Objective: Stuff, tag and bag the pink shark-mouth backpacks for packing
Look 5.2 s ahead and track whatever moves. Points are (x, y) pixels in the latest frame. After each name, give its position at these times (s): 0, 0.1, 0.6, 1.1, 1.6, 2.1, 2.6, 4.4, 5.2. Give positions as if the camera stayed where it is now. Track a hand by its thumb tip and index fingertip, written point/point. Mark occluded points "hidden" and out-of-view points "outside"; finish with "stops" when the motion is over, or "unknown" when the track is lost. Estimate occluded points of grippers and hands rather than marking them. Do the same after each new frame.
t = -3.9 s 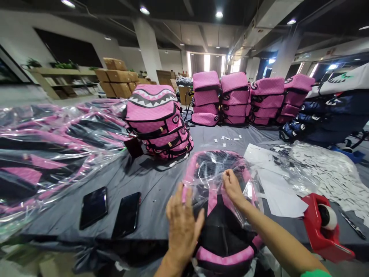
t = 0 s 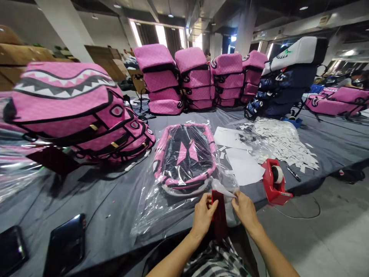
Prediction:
clear plastic bag: (180, 177) (180, 177) (180, 177) (180, 177) (180, 177) (188, 168) (188, 170) (194, 182) (189, 181)
red hang tag: (219, 213) (227, 205) hidden hidden hidden hidden hidden hidden hidden
white tissue paper sheet: (224, 190) (226, 197) (229, 197) (235, 216) (224, 231) (223, 173) hidden hidden hidden
left hand: (218, 197)/(217, 197) (219, 202)/(223, 200) (224, 204)/(225, 203) (231, 208)/(231, 209) (218, 220)/(228, 219) (212, 184)/(222, 175) unknown
right hand: (234, 198)/(230, 195) (237, 199)/(233, 199) (232, 205)/(232, 204) (237, 232)/(234, 222) (240, 241)/(238, 246) (230, 159)/(225, 159) (234, 185)/(229, 176) (245, 193)/(251, 202) (252, 206)/(247, 204)

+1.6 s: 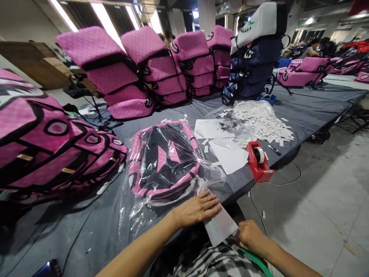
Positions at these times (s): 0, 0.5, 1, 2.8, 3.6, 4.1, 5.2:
clear plastic bag: (164, 173) (167, 175) (167, 177) (179, 186) (173, 187) (170, 180) (174, 178)
white tissue paper sheet: (219, 223) (206, 170) hidden hidden hidden hidden hidden
left hand: (211, 216)/(221, 211) (198, 184)/(206, 171) unknown
right hand: (235, 227)/(235, 231) (210, 154)/(206, 155) (220, 179)/(212, 172) (233, 182)/(241, 187) (241, 192)/(238, 191) (232, 167)/(231, 170) (233, 166)/(232, 171)

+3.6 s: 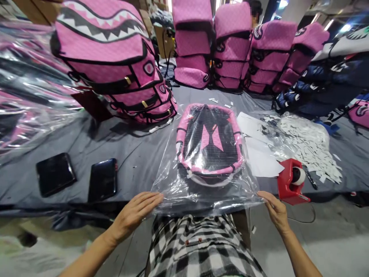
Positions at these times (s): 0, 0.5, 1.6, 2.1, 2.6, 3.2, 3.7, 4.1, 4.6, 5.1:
clear plastic bag: (209, 159) (209, 152) (213, 152) (211, 150) (209, 151) (210, 149) (209, 148) (208, 148) (211, 147) (207, 147)
left hand: (149, 206)/(161, 201) (153, 175)/(157, 181) (208, 171)/(206, 175) (209, 172)/(205, 175) (209, 170)/(209, 173) (211, 169)/(211, 173) (211, 169)/(211, 173) (211, 169)/(211, 173) (189, 169)/(188, 171) (189, 170)/(187, 172)
right hand: (264, 199)/(258, 196) (268, 172)/(261, 175) (270, 173)/(262, 176) (303, 185)/(300, 188) (302, 191)/(302, 194) (270, 187)/(271, 195) (226, 169)/(228, 172) (227, 163)/(232, 160) (219, 183)/(226, 171) (313, 193)/(308, 201)

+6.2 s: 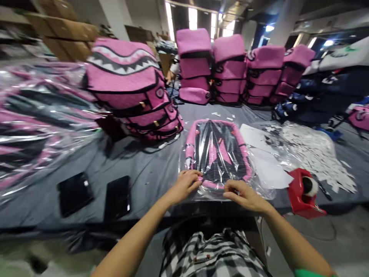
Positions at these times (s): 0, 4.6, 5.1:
pink shark-mouth backpack: (122, 75) (214, 121) (210, 169)
left hand: (201, 181)/(198, 186) (147, 198)/(149, 191) (219, 216)/(221, 212)
right hand: (222, 196)/(227, 198) (229, 102)/(244, 110) (233, 193)/(238, 189)

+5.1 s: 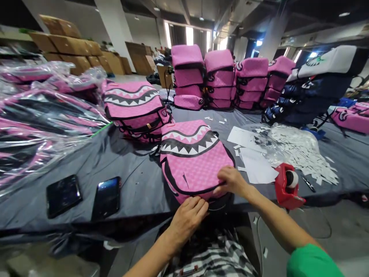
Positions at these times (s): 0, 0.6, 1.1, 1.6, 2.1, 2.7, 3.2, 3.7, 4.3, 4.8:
white tissue paper sheet: hidden hidden (261, 167) (256, 168) (258, 166) (250, 203) (206, 223) (193, 218) (189, 217) (216, 205)
left hand: (205, 208)/(208, 204) (227, 197)/(217, 205) (215, 206)/(213, 200) (216, 204)/(218, 199) (244, 230)/(244, 209) (231, 217)/(237, 216) (189, 209)/(188, 214) (182, 199)/(180, 204) (206, 208)/(206, 208) (199, 213)/(208, 211)
right hand: (217, 184)/(224, 182) (215, 203)/(215, 202) (249, 192)/(247, 192) (255, 172)/(256, 174) (265, 162)/(263, 168) (232, 226)/(229, 204) (217, 205)/(215, 205) (215, 204)/(203, 203) (212, 206)/(202, 203) (230, 193)/(229, 197)

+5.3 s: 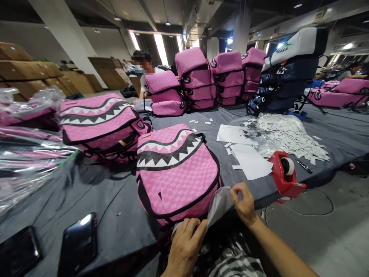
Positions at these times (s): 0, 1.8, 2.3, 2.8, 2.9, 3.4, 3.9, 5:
pink shark-mouth backpack: (178, 171) (175, 167) (169, 164) (173, 166) (171, 165) (172, 168) (179, 174) (177, 171)
white tissue paper sheet: (216, 208) (194, 215) (182, 192) (186, 200) (183, 202) (185, 211) (199, 219) (204, 220)
left hand: (202, 227)/(207, 220) (183, 218)/(185, 218) (153, 191)/(157, 194) unknown
right hand: (228, 189)/(228, 189) (213, 207)/(214, 196) (194, 193)/(205, 183) (198, 207)/(203, 197) (203, 201)/(204, 199) (203, 206)/(200, 210) (214, 208)/(205, 205) (210, 201)/(210, 205)

